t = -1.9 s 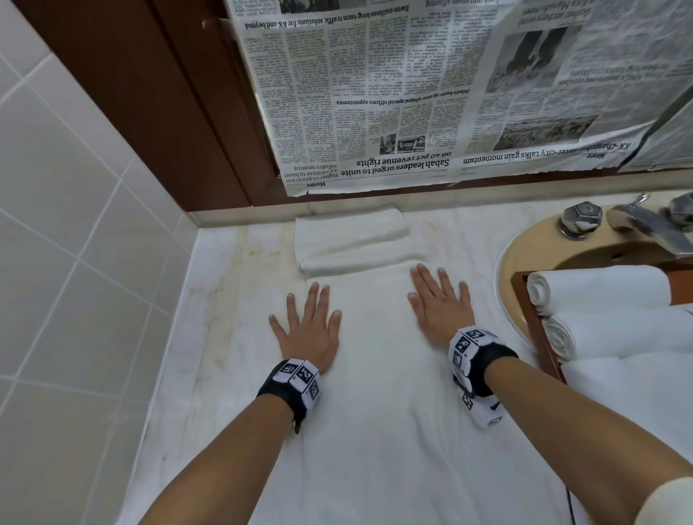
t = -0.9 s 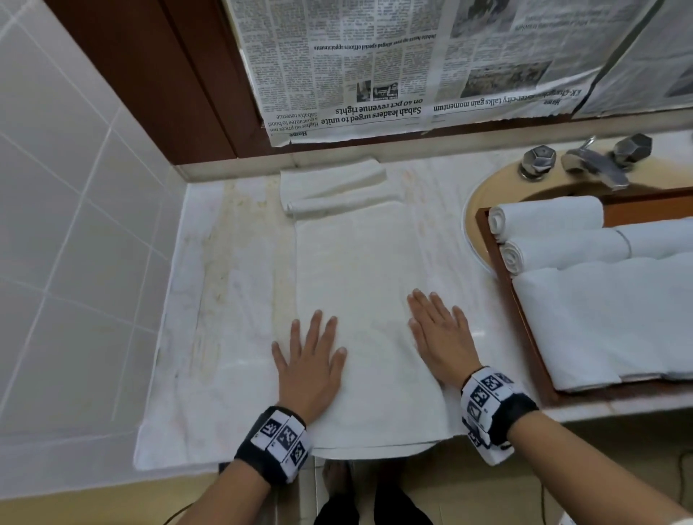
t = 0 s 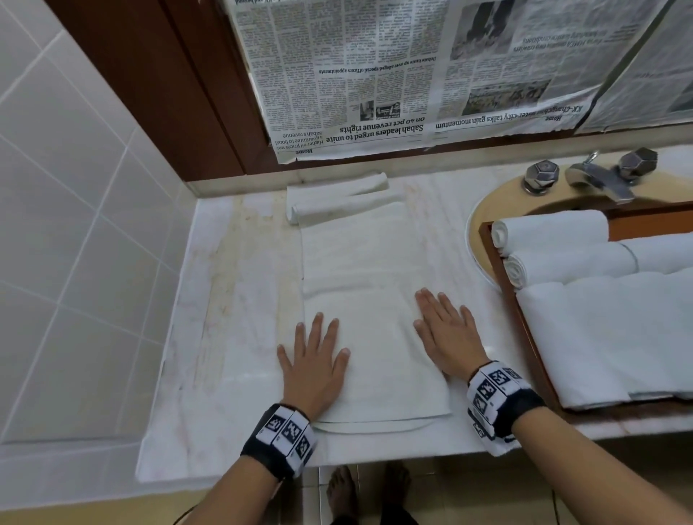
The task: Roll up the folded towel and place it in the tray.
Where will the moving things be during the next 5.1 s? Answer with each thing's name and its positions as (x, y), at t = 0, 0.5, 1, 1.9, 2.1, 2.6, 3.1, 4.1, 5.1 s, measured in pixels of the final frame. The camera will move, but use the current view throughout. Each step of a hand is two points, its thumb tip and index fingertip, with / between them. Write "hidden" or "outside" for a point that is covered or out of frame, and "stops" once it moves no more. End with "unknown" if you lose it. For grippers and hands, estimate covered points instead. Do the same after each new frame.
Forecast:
off-white towel: (365, 300) (364, 312) (358, 321) (365, 326) (366, 325) (367, 318) (367, 310) (370, 317) (372, 306)
left hand: (344, 348)/(334, 318) (333, 428)/(329, 389) (319, 427)/(323, 420) (355, 400)/(352, 375) (357, 401)/(350, 365) (364, 364)/(357, 331) (358, 330)/(351, 300) (339, 373)/(326, 339) (355, 397)/(344, 361)
right hand: (421, 319)/(420, 294) (422, 392)/(419, 356) (445, 426)/(435, 407) (413, 395)/(407, 371) (401, 397)/(402, 360) (377, 371)/(378, 335) (383, 336)/(383, 304) (426, 356)/(428, 322) (418, 391)/(417, 364)

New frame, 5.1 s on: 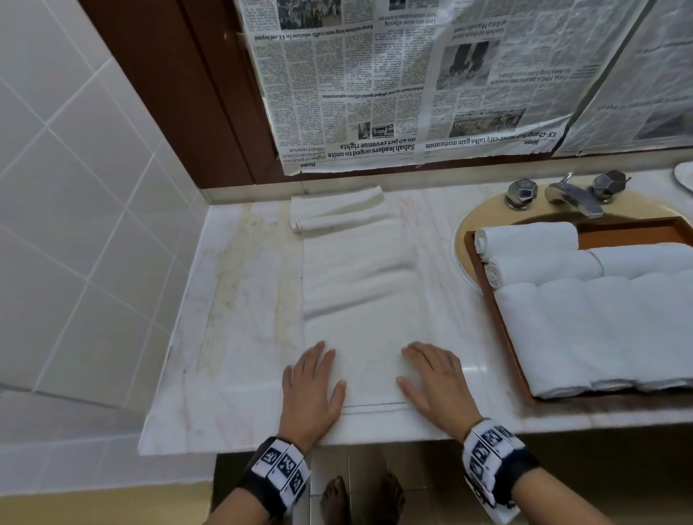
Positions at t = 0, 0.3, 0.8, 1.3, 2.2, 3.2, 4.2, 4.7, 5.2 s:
off-white towel: (363, 301) (363, 304) (359, 306) (359, 307) (364, 307) (365, 307) (363, 316) stops
left hand: (343, 382)/(335, 351) (336, 427)/(341, 405) (333, 407)/(333, 405) (325, 395)/(325, 393) (322, 396)/(327, 390) (333, 392)/(330, 385) (333, 409)/(330, 398) (320, 394)/(325, 384) (326, 412)/(330, 389)
right hand: (402, 379)/(402, 356) (418, 412)/(413, 398) (415, 394)/(415, 390) (419, 388)/(417, 379) (416, 385)/(415, 383) (416, 379)/(414, 372) (416, 391)/(413, 383) (412, 388)/(414, 378) (412, 395)/(405, 382)

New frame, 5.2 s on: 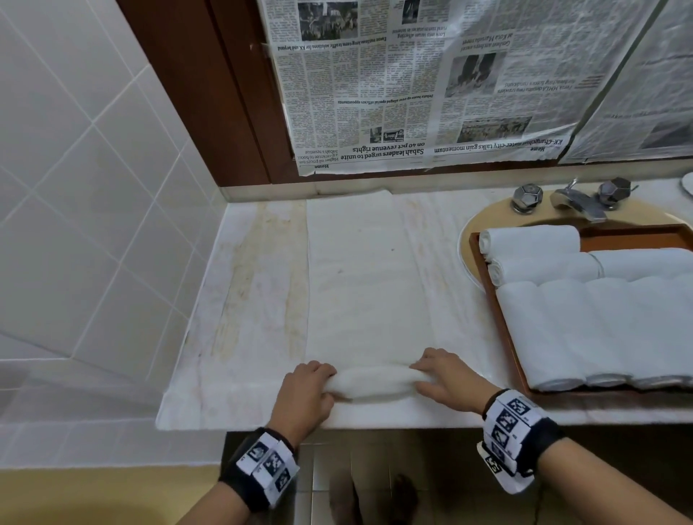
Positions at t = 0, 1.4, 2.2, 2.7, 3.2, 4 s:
off-white towel: (366, 312) (373, 326) (377, 330) (375, 336) (375, 338) (370, 346)
left hand: (331, 396)/(335, 376) (343, 390)/(341, 369) (352, 397)/(349, 370) (344, 364)/(337, 365) (360, 393)/(341, 362) (335, 370)/(321, 361)
right hand: (413, 383)/(407, 372) (413, 367)/(412, 368) (406, 379)/(406, 368) (420, 366)/(417, 356) (411, 378)/(412, 361) (407, 381)/(403, 360)

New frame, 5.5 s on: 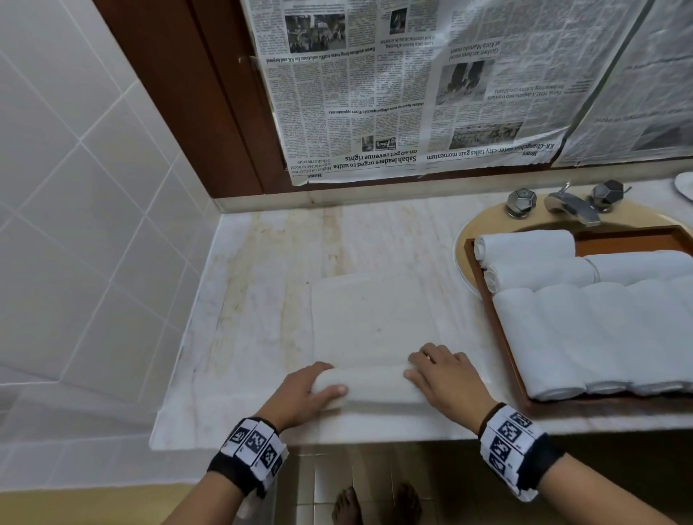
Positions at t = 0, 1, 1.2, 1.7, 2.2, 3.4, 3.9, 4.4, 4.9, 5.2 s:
off-white towel: (374, 368) (371, 359) (376, 361) (374, 362) (369, 366) (379, 373) (383, 371) (384, 377) (396, 367) (443, 325)
left hand: (346, 385)/(338, 372) (362, 379)/(346, 356) (365, 399)/(347, 353) (366, 387)/(348, 349) (369, 382)/(350, 361) (376, 394)/(359, 355) (377, 390)/(362, 352) (375, 393)/(350, 366) (373, 396)/(362, 360) (411, 348)/(403, 309)
right hand: (408, 372)/(414, 367) (393, 380)/(401, 358) (389, 366)/(406, 370) (384, 387)/(394, 359) (386, 393)/(388, 355) (391, 393)/(388, 356) (405, 390)/(401, 341) (413, 396)/(411, 360) (433, 389)/(431, 353) (487, 350)/(479, 311)

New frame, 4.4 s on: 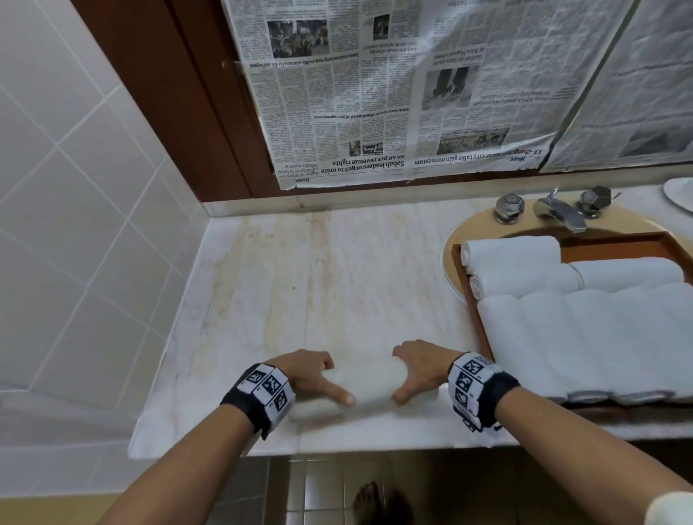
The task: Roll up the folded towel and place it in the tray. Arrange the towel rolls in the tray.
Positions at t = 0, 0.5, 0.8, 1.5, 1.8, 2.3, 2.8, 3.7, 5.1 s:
off-white towel: (366, 384) (379, 375) (422, 334) (625, 251) (633, 238) (605, 250) (599, 252) (608, 248) (367, 255)
wooden tray of white towel rolls: (593, 317) (593, 317) (593, 317) (593, 317) (593, 317) (593, 317) (593, 317) (593, 317) (581, 333)
left hand: (354, 401)/(333, 372) (352, 405)/(344, 367) (390, 356)/(384, 315) (614, 259)/(595, 233) (620, 244)/(601, 228) (615, 250)/(574, 246) (575, 246)/(555, 241) (572, 227)/(553, 223) (512, 355)/(485, 361)
right hand: (394, 404)/(394, 367) (412, 397)/(412, 360) (465, 358)/(460, 318) (692, 268)/(672, 229) (687, 251)/(671, 218) (657, 257)/(634, 236) (651, 234)/(651, 222) (688, 233)/(690, 227) outside

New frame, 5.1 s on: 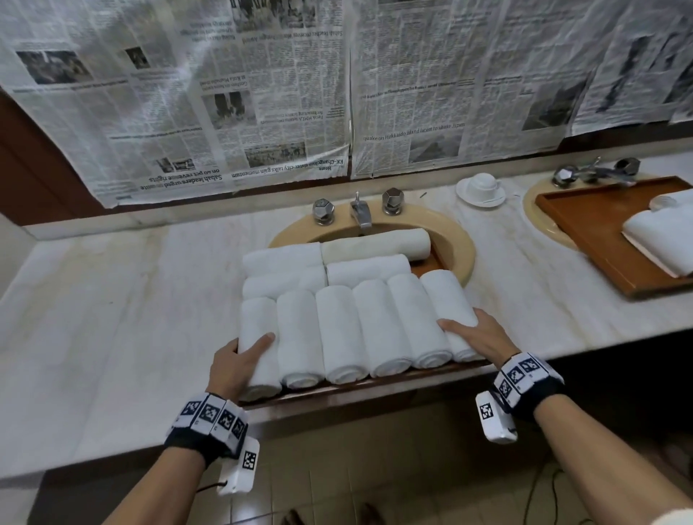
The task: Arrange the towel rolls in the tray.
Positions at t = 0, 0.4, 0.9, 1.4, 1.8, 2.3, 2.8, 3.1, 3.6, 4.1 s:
wooden tray of white towel rolls: (355, 312) (285, 325) (169, 332) (143, 328) (141, 320) stops
left hand: (271, 337)/(258, 346) (177, 361)/(168, 371) (37, 368)/(35, 377) (24, 362)/(20, 372) (28, 346)/(25, 357) (35, 343)/(31, 354) (61, 354)/(35, 333) (74, 354)/(49, 327) (107, 354)/(97, 322) (61, 366)/(41, 339)
right hand: (436, 321)/(455, 314) (357, 332)/(383, 322) (214, 341)/(251, 326) (192, 334)/(236, 327) (186, 326)/(236, 323) (185, 326)/(238, 323) (161, 336)/(201, 297) (156, 340)/(186, 302) (130, 346)/(159, 316) (170, 344)/(211, 312)

